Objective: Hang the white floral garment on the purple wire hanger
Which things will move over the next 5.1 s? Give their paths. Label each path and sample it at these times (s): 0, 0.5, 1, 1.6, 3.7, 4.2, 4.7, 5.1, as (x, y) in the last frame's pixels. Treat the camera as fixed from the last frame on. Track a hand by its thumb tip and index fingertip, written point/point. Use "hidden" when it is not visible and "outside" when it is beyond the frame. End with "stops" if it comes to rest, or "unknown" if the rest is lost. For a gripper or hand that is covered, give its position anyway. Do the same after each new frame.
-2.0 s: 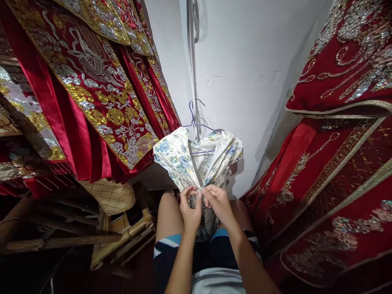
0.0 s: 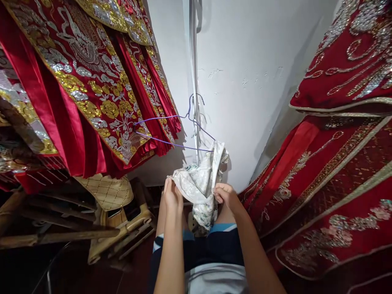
white floral garment: (202, 186) (214, 212) (220, 220) (191, 177) (202, 157) (145, 219) (196, 170) (199, 176)
purple wire hanger: (183, 131) (183, 131) (183, 131) (183, 131) (184, 110) (194, 113) (203, 115) (196, 128)
left hand: (172, 177)/(173, 179) (205, 182)/(211, 174) (208, 206)/(197, 216) (157, 172)/(157, 176) (159, 139)/(159, 140) unknown

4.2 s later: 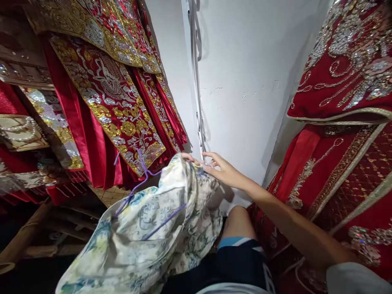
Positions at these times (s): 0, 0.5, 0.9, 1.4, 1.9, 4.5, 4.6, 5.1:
white floral garment: (156, 229) (202, 181) (206, 187) (200, 183) (205, 173) (210, 208) (211, 208) (219, 201)
purple wire hanger: (199, 129) (206, 131) (201, 144) stops
right hand: (203, 170)/(198, 166) (249, 137)/(249, 144) (249, 150)/(250, 150) (208, 195)/(210, 211) (208, 185)/(212, 195) (218, 177)/(214, 171) (214, 183)/(206, 171) (230, 160)/(224, 158)

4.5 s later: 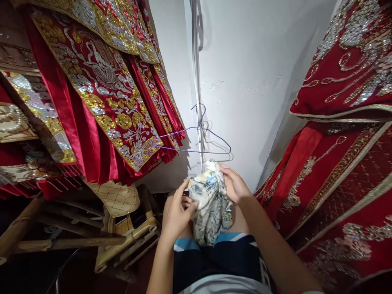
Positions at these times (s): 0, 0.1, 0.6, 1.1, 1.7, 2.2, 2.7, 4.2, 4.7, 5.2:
white floral garment: (208, 203) (209, 203) (217, 196) (201, 182) (207, 178) (214, 177) (209, 179) hidden hidden (195, 176)
left hand: (195, 199)/(186, 178) (196, 198)/(188, 175) (193, 213)/(187, 209) (168, 167)/(165, 174) (173, 144)/(179, 142) (182, 135)/(180, 134) (174, 142)/(174, 147) unknown
right hand: (217, 172)/(212, 166) (212, 179)/(205, 166) (229, 155)/(224, 153) (216, 151)/(216, 152) (237, 146)/(244, 131) (239, 137)/(236, 141) (241, 143)/(236, 144) (248, 195)/(224, 197) (236, 194)/(218, 200) (213, 187)/(211, 196)

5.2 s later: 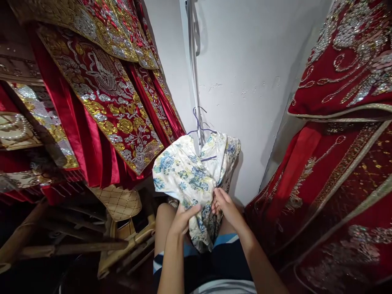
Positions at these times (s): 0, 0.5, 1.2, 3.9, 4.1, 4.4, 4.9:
white floral garment: (196, 180) (196, 185) (200, 176) (224, 240) (226, 235) (204, 197) (202, 188)
left hand: (201, 202)/(196, 189) (189, 199)/(183, 191) (209, 204)/(211, 207) (217, 198)/(216, 217) (198, 241)/(189, 243) (172, 188)/(169, 192) (168, 173)/(165, 178)
right hand: (214, 190)/(213, 199) (214, 194)/(218, 205) (204, 191)/(209, 200) (232, 247)/(217, 237) (253, 227)/(258, 227) (226, 163)/(218, 158) (227, 158)/(223, 158)

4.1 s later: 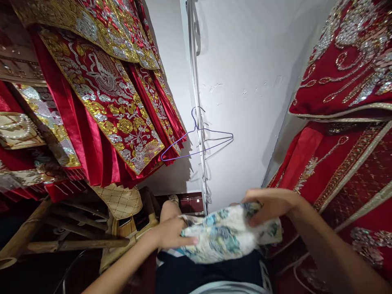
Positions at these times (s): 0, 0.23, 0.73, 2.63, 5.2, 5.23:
white floral garment: (224, 234) (202, 196) (201, 188) (203, 176) (194, 183) (195, 183)
left hand: (196, 240)/(187, 241) (171, 187)/(168, 191) (167, 173)/(164, 177) (145, 154)/(152, 148) (180, 205)/(173, 198) (181, 205)/(173, 199)
right hand: (250, 228)/(256, 227) (225, 162)/(217, 157) (227, 158)/(223, 158) (246, 129)/(241, 133) (208, 194)/(212, 208) (208, 195)/(212, 209)

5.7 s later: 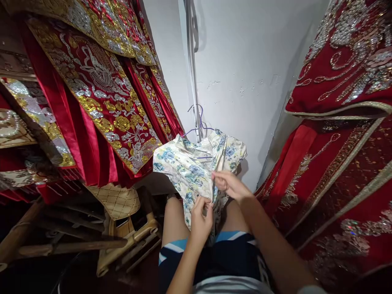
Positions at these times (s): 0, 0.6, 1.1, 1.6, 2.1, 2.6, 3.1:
white floral garment: (197, 176) (204, 183) (198, 175) (211, 186) (217, 212) (222, 217) (227, 223)
left hand: (212, 204)/(212, 208) (200, 150)/(202, 142) (157, 133)/(161, 135) (177, 187)/(177, 190) (218, 184)/(221, 192) (185, 168)/(184, 161) (207, 212)/(198, 214)
right hand: (209, 172)/(212, 180) (209, 135)/(207, 143) (204, 168)/(206, 177) (220, 185)/(222, 196) (215, 185)/(208, 191) unknown

